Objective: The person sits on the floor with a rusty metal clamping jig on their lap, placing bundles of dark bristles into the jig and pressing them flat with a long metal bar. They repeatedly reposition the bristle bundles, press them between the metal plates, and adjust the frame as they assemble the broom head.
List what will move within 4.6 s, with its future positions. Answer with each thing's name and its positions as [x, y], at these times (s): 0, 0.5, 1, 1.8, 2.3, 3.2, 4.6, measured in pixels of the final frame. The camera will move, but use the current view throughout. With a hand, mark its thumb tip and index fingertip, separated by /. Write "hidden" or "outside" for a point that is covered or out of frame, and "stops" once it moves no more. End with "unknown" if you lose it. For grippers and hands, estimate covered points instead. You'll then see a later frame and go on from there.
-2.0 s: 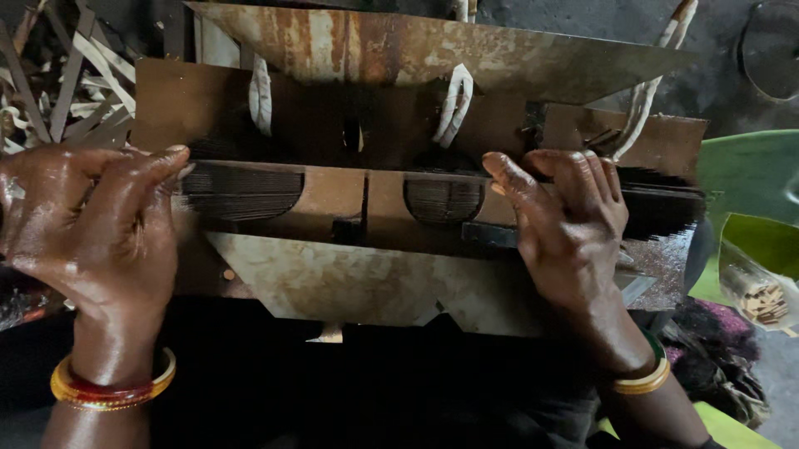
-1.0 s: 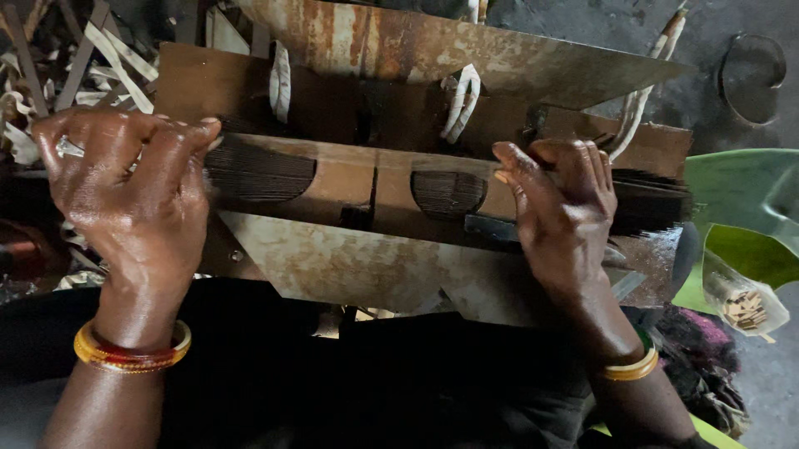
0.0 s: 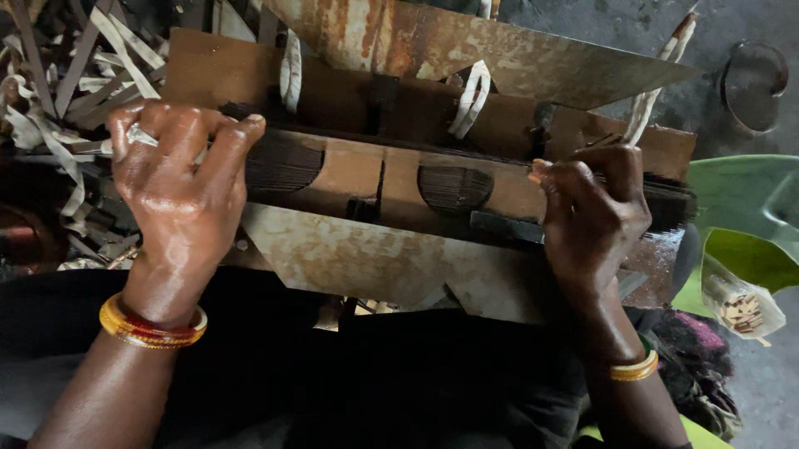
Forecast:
thin trapezoid metal sheet: [406, 152] [418, 155] [420, 155] [424, 158] [424, 163] hidden hidden
thin trapezoid metal sheet: [427, 261] [427, 261] [427, 261] [427, 261] [436, 269] [458, 266] [506, 182]
left hand: [230, 136]/[250, 131] [245, 136]/[262, 134] [264, 131]/[275, 129] [286, 147]/[292, 129] [421, 305]/[419, 230] [411, 247]/[438, 236] [471, 151]/[540, 148]
right hand: [538, 171]/[546, 173] [543, 169]/[553, 178] [550, 174]/[550, 175] [540, 187]/[545, 174] [469, 309]/[488, 241] [605, 303]/[581, 254] [775, 227]/[751, 209]

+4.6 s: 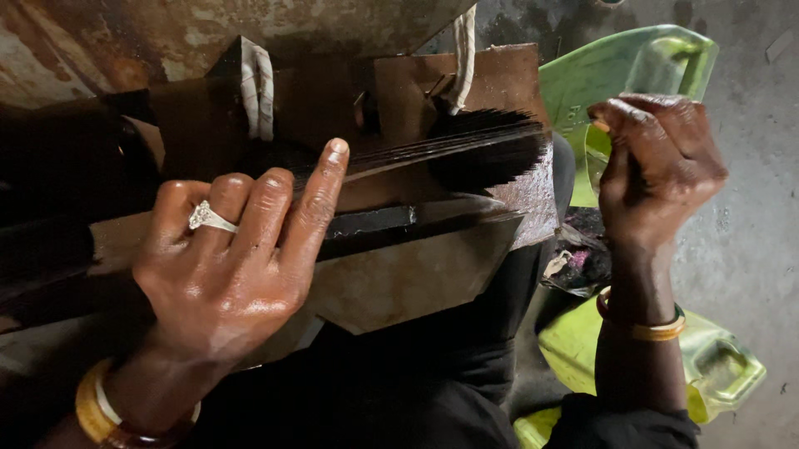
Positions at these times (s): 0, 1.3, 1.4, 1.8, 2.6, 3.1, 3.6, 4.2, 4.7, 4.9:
thin trapezoid metal sheet: [327, 185] [303, 174] [303, 173] [301, 173] [281, 172] [280, 171] [276, 172] [240, 188] stops
thin trapezoid metal sheet: [331, 289] [331, 289] [331, 289] [331, 289] [331, 289] [331, 289] [331, 289] [310, 292] [316, 288] [315, 281]
left hand: [252, 170]/[334, 141] [227, 163]/[222, 160] [236, 159]/[225, 154] [231, 166]/[209, 152] [51, 218]/[69, 227] [41, 235]/[72, 227] [55, 212]/[66, 223] [315, 360]/[259, 256] [314, 351]/[259, 264] [313, 350]/[256, 266]
right hand: [628, 131]/[601, 119] [589, 146]/[564, 120] [590, 142]/[564, 121] [565, 132]/[556, 117] [503, 142]/[491, 142] [484, 140]/[483, 142] [493, 139]/[486, 141] [365, 320]/[360, 244] [352, 319]/[356, 248] [360, 322]/[358, 250]

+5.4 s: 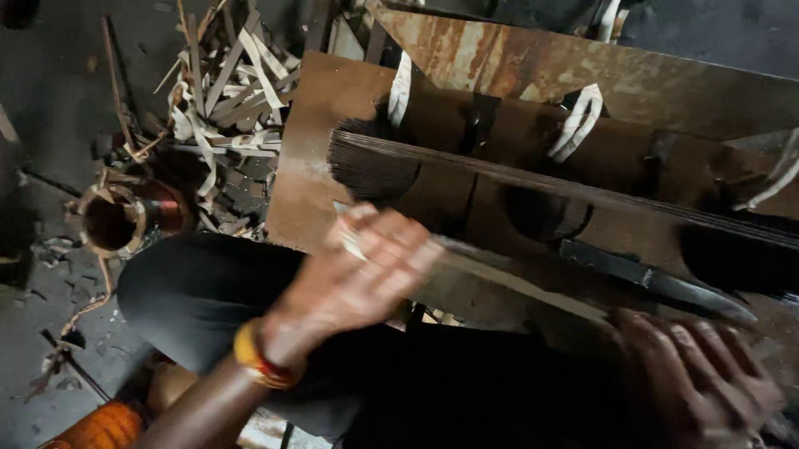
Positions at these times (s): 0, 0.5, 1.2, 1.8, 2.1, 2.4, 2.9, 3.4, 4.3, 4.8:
thin trapezoid metal sheet: [518, 284] [490, 180] [472, 170] [466, 167] [477, 170] [479, 173] [478, 171] [478, 177] [519, 186] [523, 189]
left hand: [417, 264]/[437, 242] [292, 127]/[295, 121] [269, 135]/[275, 130] [264, 115]/[273, 117] [293, 148]/[299, 150] [296, 157]/[301, 145] [299, 150]/[305, 139] [316, 146]/[317, 136] [361, 157]/[377, 155] [372, 154]/[378, 162]
right hand: [627, 337]/[630, 310] [636, 257]/[645, 233] [628, 231]/[631, 196] [611, 227]/[612, 189] [633, 214]/[634, 190] [631, 218]/[637, 192] [629, 215]/[642, 188] [625, 222]/[633, 191] [675, 225]/[671, 220] [675, 220]/[674, 225]

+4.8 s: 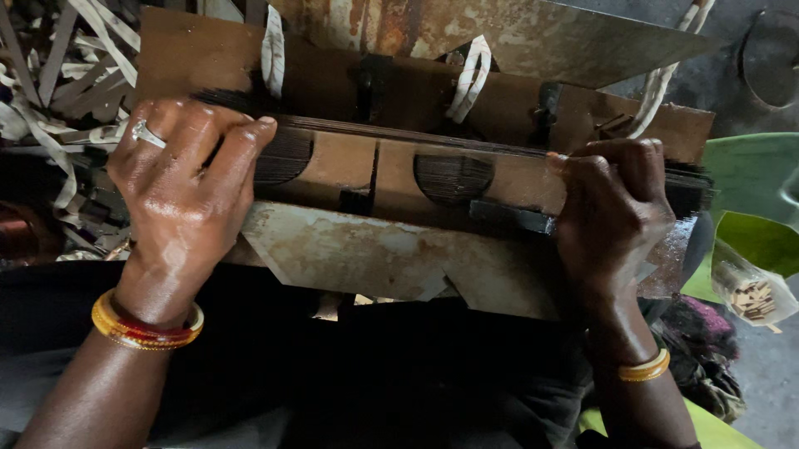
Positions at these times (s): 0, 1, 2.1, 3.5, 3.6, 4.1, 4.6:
thin trapezoid metal sheet: [434, 256] [434, 256] [439, 264] [478, 166] [477, 165] [480, 168] [487, 162]
left hand: [252, 123]/[259, 130] [312, 181]/[298, 153] [407, 288]/[418, 232] [480, 147]/[533, 135] [468, 136]/[532, 135] [442, 141]/[533, 142] [461, 139]/[553, 130]
right hand: [565, 162]/[564, 166] [523, 228]/[539, 204] [474, 300]/[510, 251] [762, 212]/[745, 192] [767, 210]/[744, 191] [775, 200]/[744, 186] [784, 206]/[755, 187]

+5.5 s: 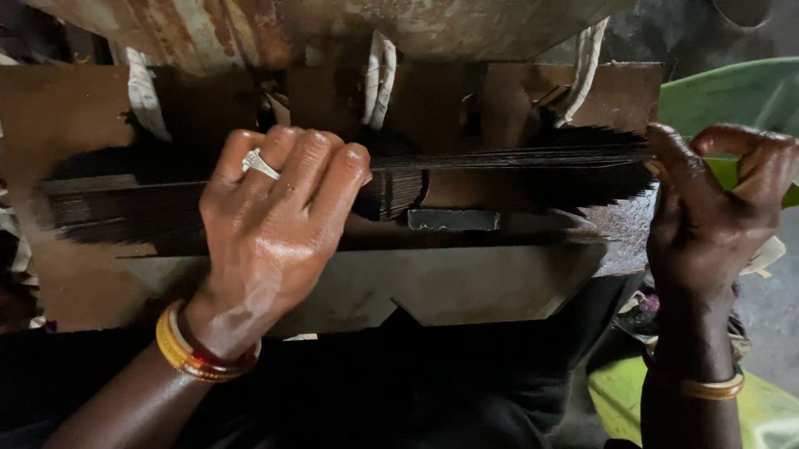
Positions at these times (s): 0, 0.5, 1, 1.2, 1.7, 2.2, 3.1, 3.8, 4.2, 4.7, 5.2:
thin trapezoid metal sheet: [406, 168] [388, 167] [381, 166] [381, 166] [377, 165] [378, 165] [350, 174] [350, 174] hidden hidden hidden
thin trapezoid metal sheet: [381, 279] [381, 279] [381, 279] [381, 279] [381, 279] [381, 279] [381, 279] [388, 285] [390, 306] [290, 206] [281, 168]
left hand: [361, 158]/[353, 150] [222, 180]/[224, 183] [193, 190]/[209, 184] [192, 193]/[207, 181] [185, 188]/[203, 182] [194, 193]/[208, 184] [378, 338]/[344, 233] [381, 330]/[351, 248] [363, 306]/[367, 284] outside outside
right hand: [662, 185]/[661, 150] [641, 174]/[636, 170] [621, 171]/[612, 167] [624, 177]/[605, 161] [593, 161]/[596, 160] [590, 162]/[591, 161] [445, 309]/[445, 247] [424, 315]/[434, 251] [461, 311]/[479, 261] [477, 242]/[478, 204] [470, 196]/[461, 164]

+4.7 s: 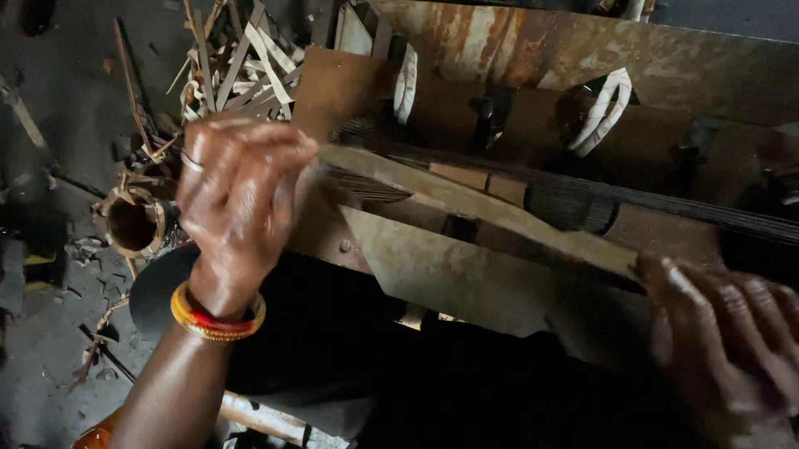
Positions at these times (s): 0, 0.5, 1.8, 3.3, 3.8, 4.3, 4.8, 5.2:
thin trapezoid metal sheet: [493, 210] [496, 176] [480, 180] [495, 180] stops
left hand: [300, 152]/[306, 151] [285, 133]/[286, 136] [264, 130]/[273, 145] [307, 163]/[320, 148] [309, 164]/[318, 152] [307, 163]/[317, 159] [318, 161]/[318, 153] [334, 157]/[331, 145]
right hand: [655, 299]/[676, 262] [662, 250]/[665, 216] [634, 239]/[622, 203] [680, 228]/[689, 198] [686, 225]/[688, 197] [680, 221]/[689, 196] [684, 225]/[687, 201] [671, 226]/[687, 197]

